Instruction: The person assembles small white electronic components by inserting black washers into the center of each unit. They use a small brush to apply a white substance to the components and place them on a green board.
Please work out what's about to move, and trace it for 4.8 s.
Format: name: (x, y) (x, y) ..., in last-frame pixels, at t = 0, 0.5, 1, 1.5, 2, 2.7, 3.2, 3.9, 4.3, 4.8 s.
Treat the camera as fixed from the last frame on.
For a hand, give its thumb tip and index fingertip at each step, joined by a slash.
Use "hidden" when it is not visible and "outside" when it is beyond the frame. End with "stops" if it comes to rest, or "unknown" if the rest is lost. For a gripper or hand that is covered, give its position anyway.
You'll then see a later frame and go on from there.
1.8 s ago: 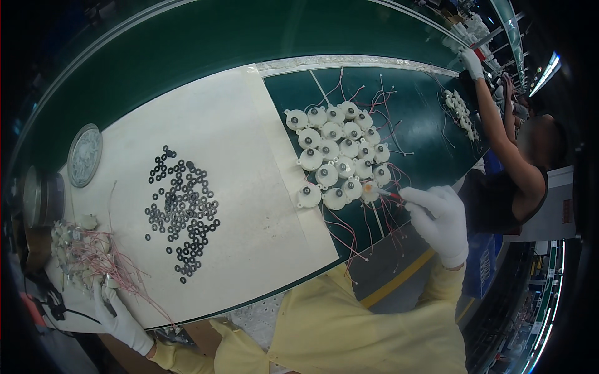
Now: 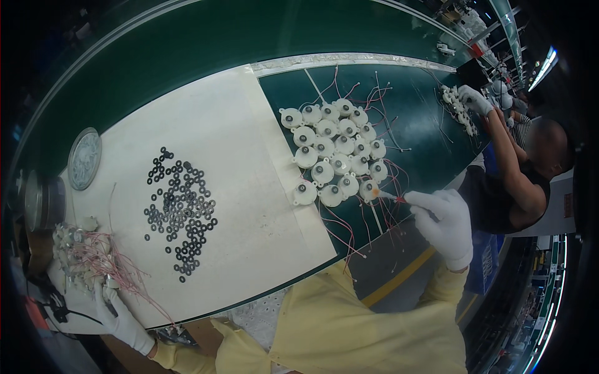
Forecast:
small red-handled brush: (392, 197) (390, 191) (393, 192) (369, 186) (367, 186) (373, 190) (373, 190) (391, 183) (125, 181) (97, 155)
left hand: (110, 293)/(97, 283) (110, 293)/(96, 282) (109, 293)/(96, 283) (110, 293)/(96, 283) (110, 293)/(96, 283) (111, 292)/(96, 281) (110, 293)/(97, 283) (114, 293)/(99, 284) (116, 292)/(101, 287) (116, 312)/(108, 306)
right hand: (419, 208)/(412, 197) (414, 203)/(408, 191) (420, 205)/(413, 192) (395, 200)/(388, 188) (395, 199)/(387, 186) (400, 202)/(392, 189) (401, 201)/(392, 189) (419, 198)/(411, 182) (170, 182)/(125, 189) (118, 164)/(100, 114)

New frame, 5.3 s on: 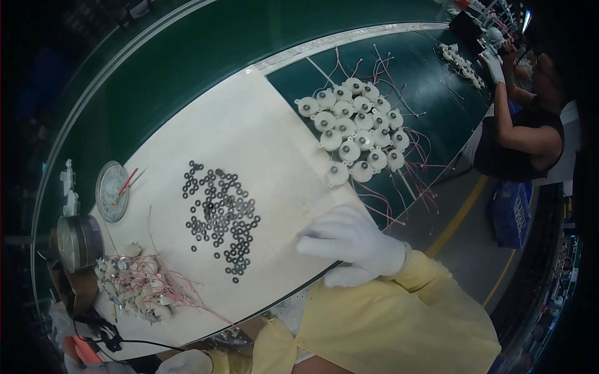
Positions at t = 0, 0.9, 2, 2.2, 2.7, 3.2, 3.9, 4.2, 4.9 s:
batch of white round components with black washers: (355, 128) (369, 117) (404, 101) (426, 92) (454, 63) (446, 69) (447, 74) stops
left hand: (147, 359)/outside (300, 163)/(285, 102) (342, 146)/(329, 87) (373, 125)/(361, 72) (416, 87)/(392, 75) (383, 286)/(366, 257) (145, 313)/(120, 315) (178, 293)/(153, 286) (146, 302)/(115, 301)
right hand: (326, 286)/(299, 244) (319, 248)/(300, 208) (370, 204)/(359, 181) (407, 171)/(398, 156) (455, 106)/(448, 101) (385, 50)/(382, 38) (135, 252)/(134, 238) (147, 239)/(141, 229) (101, 254)/(106, 238)

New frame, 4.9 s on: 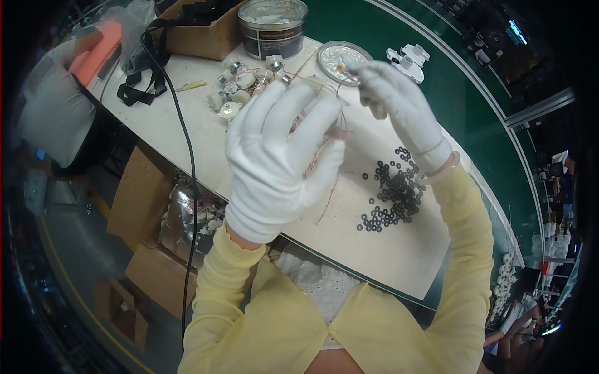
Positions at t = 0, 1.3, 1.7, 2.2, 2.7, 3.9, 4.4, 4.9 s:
white round motor component with pink wires: (377, 107) (500, 253) (440, 230) hidden hidden hidden (424, 229) (414, 224)
right hand: (358, 76)/(350, 74) (502, 245)/(485, 255) (433, 231)/(430, 204) (407, 208)/(398, 178) (410, 215)/(403, 181) (410, 218)/(405, 185) (426, 232)/(424, 198) (415, 225)/(412, 195)

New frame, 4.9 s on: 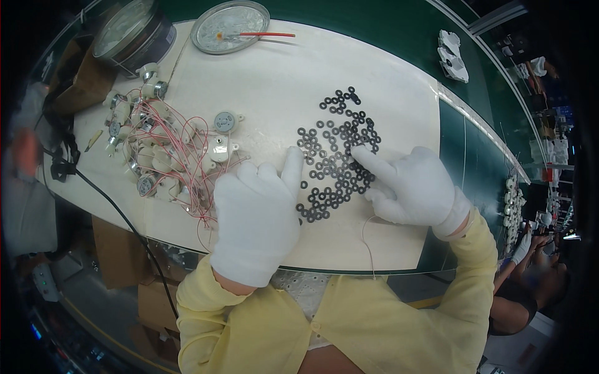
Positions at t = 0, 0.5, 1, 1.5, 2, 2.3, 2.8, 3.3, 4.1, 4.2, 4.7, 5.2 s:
white round motor component with pink wires: (376, 190) (379, 186) (379, 196) (388, 169) (386, 171) (383, 173) (385, 162) (392, 155) (379, 117) (383, 125) (386, 136) (373, 303)
left hand: (280, 196)/(293, 149) (272, 224)/(297, 169) (267, 237)/(288, 180) (268, 233)/(288, 179) (273, 230)/(291, 179) (272, 231)/(290, 179) (274, 230)/(291, 178) (278, 224)/(291, 177) (285, 217)/(294, 173) (286, 217)/(294, 174) (287, 218)/(294, 175) (254, 230)/(256, 158)
right hand: (379, 189)/(364, 153) (380, 189)/(367, 153) (380, 201)/(366, 164) (382, 174)/(374, 141) (382, 175)/(373, 141) (380, 176)/(371, 144) (377, 165)/(367, 134) (389, 161)/(378, 127) (377, 122)/(363, 90) (376, 129)/(365, 97) (378, 138)/(366, 108) (362, 325)/(350, 329)

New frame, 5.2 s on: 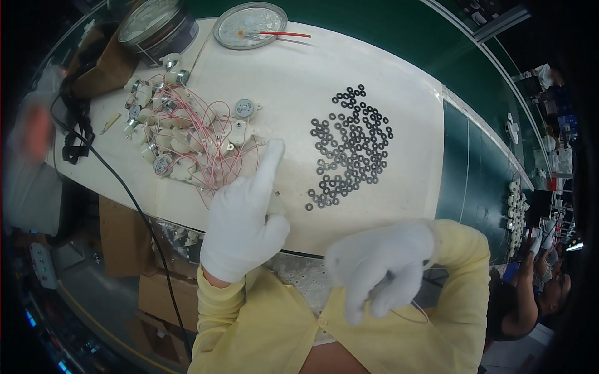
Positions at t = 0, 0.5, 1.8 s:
white round motor component with pink wires: (273, 203) (261, 203) hidden
left hand: (266, 213)/(272, 143) (260, 211)/(251, 142) (341, 138)/(340, 97)
right hand: (371, 308)/(359, 313) (300, 252)/(282, 249) (460, 294)/(427, 284)

